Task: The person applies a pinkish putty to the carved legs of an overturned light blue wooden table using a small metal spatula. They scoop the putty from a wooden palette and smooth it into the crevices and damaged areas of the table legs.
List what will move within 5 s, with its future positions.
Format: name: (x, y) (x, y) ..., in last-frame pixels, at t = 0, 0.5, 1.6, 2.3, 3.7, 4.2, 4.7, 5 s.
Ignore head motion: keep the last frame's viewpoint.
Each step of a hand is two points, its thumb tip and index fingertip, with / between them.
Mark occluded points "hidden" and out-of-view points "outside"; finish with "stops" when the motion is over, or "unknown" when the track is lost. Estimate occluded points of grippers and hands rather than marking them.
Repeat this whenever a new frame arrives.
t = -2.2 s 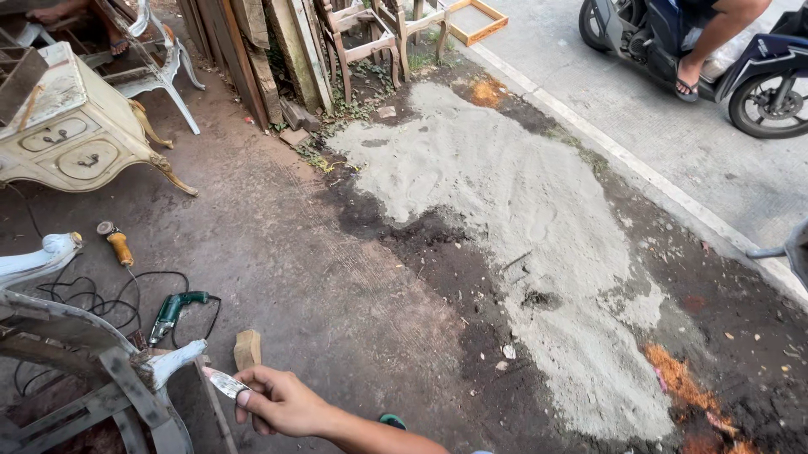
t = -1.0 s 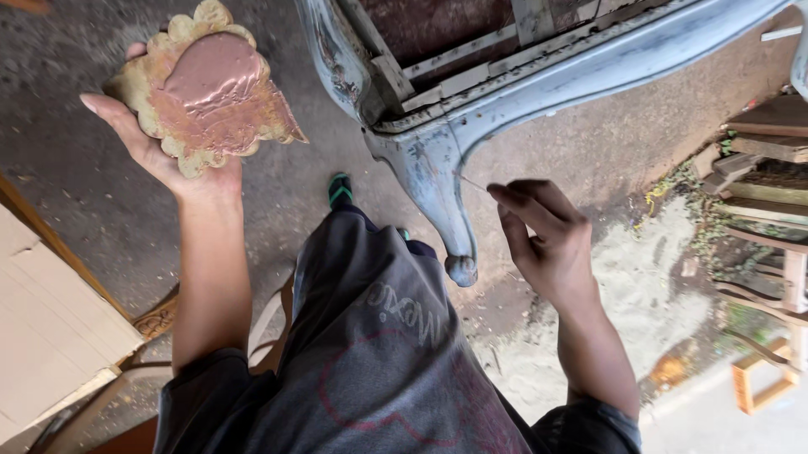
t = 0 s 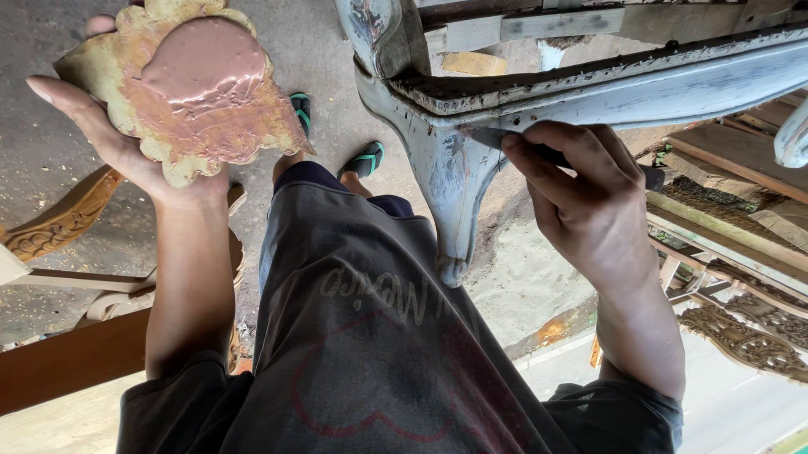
small metal spatula with black handle: (520, 143) (519, 145) (520, 132) (519, 192) (622, 364) (619, 403) outside (611, 448)
scalloped wooden palette with pink putty: (189, 88) (189, 91) (434, 32) (308, 44) hidden (731, 448) outside outside
left hand: (40, 106)/(121, 60) (48, 109)/(128, 71) (307, 14)/outside (186, 37)/outside (585, 218)/(617, 153) outside/(805, 433) outside outside
right hand: (529, 150)/(510, 146) (530, 150)/(505, 148) (550, 142)/(517, 136) (540, 180)/(508, 183) (623, 362)/(632, 353) (623, 405)/(624, 392) outside outside

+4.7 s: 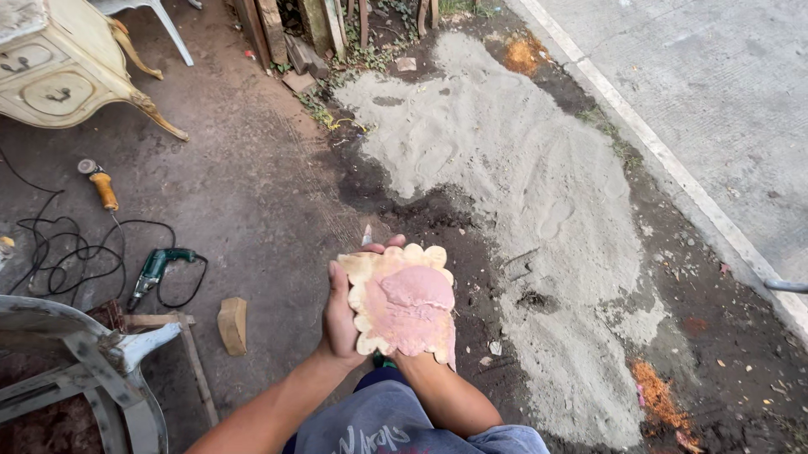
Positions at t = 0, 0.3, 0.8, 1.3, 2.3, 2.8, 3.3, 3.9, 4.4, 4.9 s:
small metal spatula with black handle: (367, 240) (385, 255) (401, 269) (507, 185) (409, 202) (216, 450) outside outside outside outside
scalloped wooden palette with pink putty: (401, 303) (380, 306) (258, 303) (349, 251) (290, 357) outside outside outside outside outside
left hand: (328, 261)/(381, 248) (308, 274)/(357, 258) (200, 302)/(237, 274) (296, 228)/(311, 208) (241, 421)/(247, 371) outside outside outside outside outside
right hand: (338, 258)/(355, 225) (314, 275)/(335, 241) (393, 261)/(387, 265) (501, 182)/(491, 183) (404, 195)/(395, 194) (224, 440)/(206, 450) outside outside outside outside

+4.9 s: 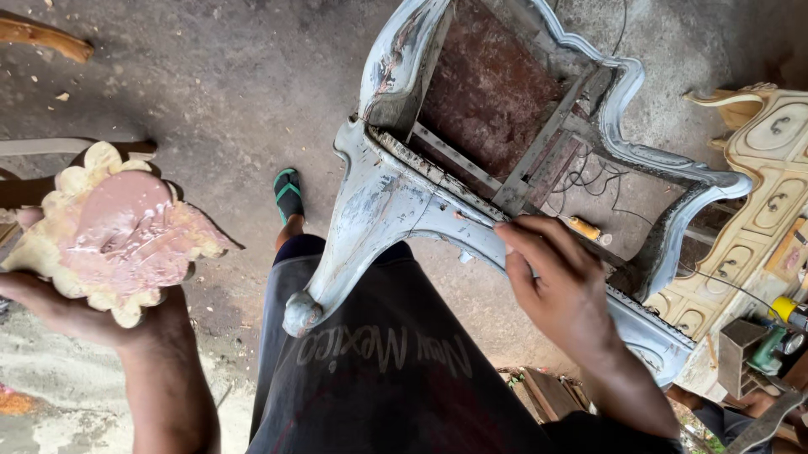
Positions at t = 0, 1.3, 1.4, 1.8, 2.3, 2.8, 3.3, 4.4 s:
small metal spatula with black handle: (500, 227) (482, 239) (483, 232) (496, 237) (486, 237) (466, 241) (483, 232) (487, 224)
scalloped wooden palette with pink putty: (116, 235) (213, 200) (219, 202) (228, 199) (210, 200) (221, 194) (220, 190) (214, 197)
left hand: outside/(37, 225) (76, 214)/(138, 175) (77, 207)/(146, 166) (100, 210)/(166, 171) (85, 220)/(149, 176) (85, 198)/(156, 158) (80, 197)/(153, 157) (89, 216)/(151, 168)
right hand: (514, 244)/(506, 227) (491, 264)/(484, 241) (488, 264)/(482, 236) (494, 260)/(485, 238) (489, 265)/(481, 238) (461, 269)/(464, 240) (486, 265)/(483, 242) (497, 247)/(489, 231)

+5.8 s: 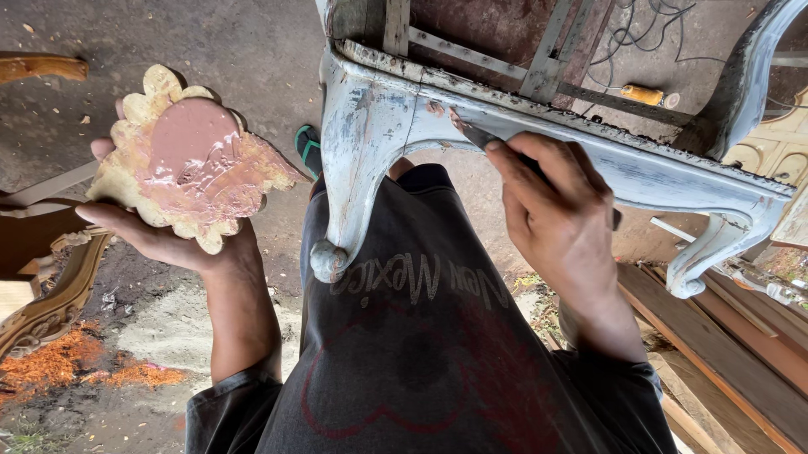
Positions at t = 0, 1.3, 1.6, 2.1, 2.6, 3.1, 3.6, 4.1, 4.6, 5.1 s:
small metal spatula with black handle: (495, 144) (491, 144) (490, 124) (486, 140) (447, 137) (452, 157) (457, 153) (464, 139) (467, 149) (460, 151)
scalloped wooden palette with pink putty: (189, 158) (200, 157) (201, 166) (196, 174) (212, 170) (202, 174) (247, 100) (305, 88) (309, 91) (316, 89)
left hand: (84, 210)/(99, 141) (96, 211)/(111, 140) (84, 216)/(110, 158) (81, 222)/(114, 168) (102, 221)/(123, 156) (89, 227)/(124, 168) (125, 143)/(162, 71) (160, 115)/(220, 48) (163, 128)/(219, 48) (164, 122)/(227, 49)
right hand: (508, 167)/(497, 152) (506, 169)/(494, 150) (513, 148)/(497, 131) (511, 153)/(497, 136) (460, 167)/(450, 142) (469, 193)/(456, 171) (481, 182)/(464, 159) (479, 161)/(455, 143) (482, 175)/(452, 160) (479, 167)/(451, 159)

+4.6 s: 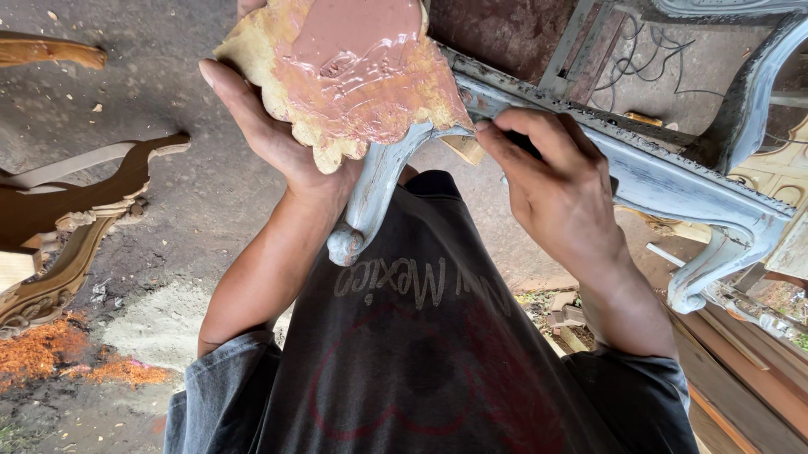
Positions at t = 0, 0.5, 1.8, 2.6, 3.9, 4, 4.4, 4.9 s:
small metal spatula with black handle: (495, 130) (488, 131) (500, 91) (503, 99) (484, 99) (478, 110) (476, 104) (454, 154)
scalloped wooden palette with pink putty: (347, 61) (353, 59) (350, 60) (350, 54) (347, 57) (346, 59) (340, 46) (348, 52)
left hand: (204, 81)/(266, 9) (204, 77)/(272, 12) (210, 79)/(293, 14) (200, 54)/(269, 7) (205, 71)/(274, 15) (200, 69)/(268, 16) (197, 73)/(261, 5) (194, 68)/(324, 3)
right hand: (508, 157)/(480, 139) (505, 149)/(479, 138) (518, 107)/(495, 97) (513, 119)/(493, 94) (515, 114)/(489, 103) (516, 117)/(487, 108) (507, 114)/(482, 108) (452, 172)/(445, 154)

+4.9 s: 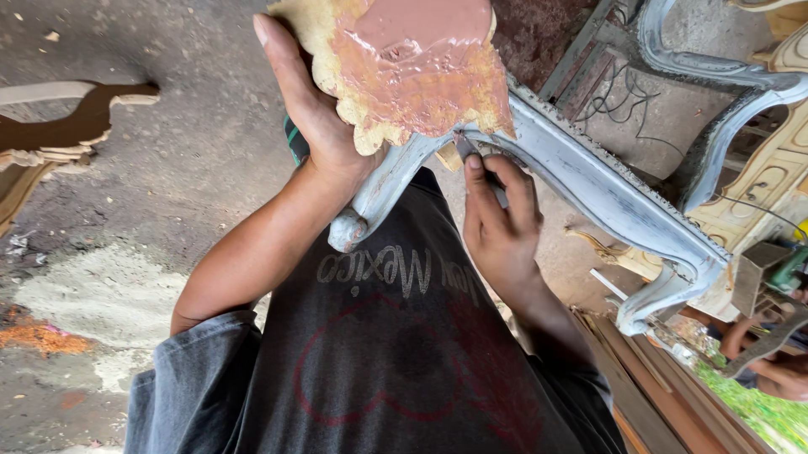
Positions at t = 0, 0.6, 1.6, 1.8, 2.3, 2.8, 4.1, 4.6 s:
small metal spatula with black handle: (476, 161) (471, 165) (484, 171) (486, 169) (505, 158) (511, 145) hidden hidden
scalloped wooden palette with pink putty: (404, 44) (401, 48) (402, 54) (406, 55) (407, 57) (404, 56) (407, 65) (408, 66)
left hand: (248, 26)/outside (271, 48)/(377, 6) (249, 43)/(368, 5) (257, 42)/(367, 1) (263, 49)/(375, 17) (258, 42)/(372, 16) (360, 57)/(339, 31) (315, 52)/(367, 38)
right hand: (469, 177)/(470, 160) (463, 168)/(465, 155) (476, 167)/(476, 154) (484, 176)/(481, 162) (500, 180)/(495, 157) (524, 162)/(510, 154) (535, 127)/(511, 128) (531, 135)/(512, 126)

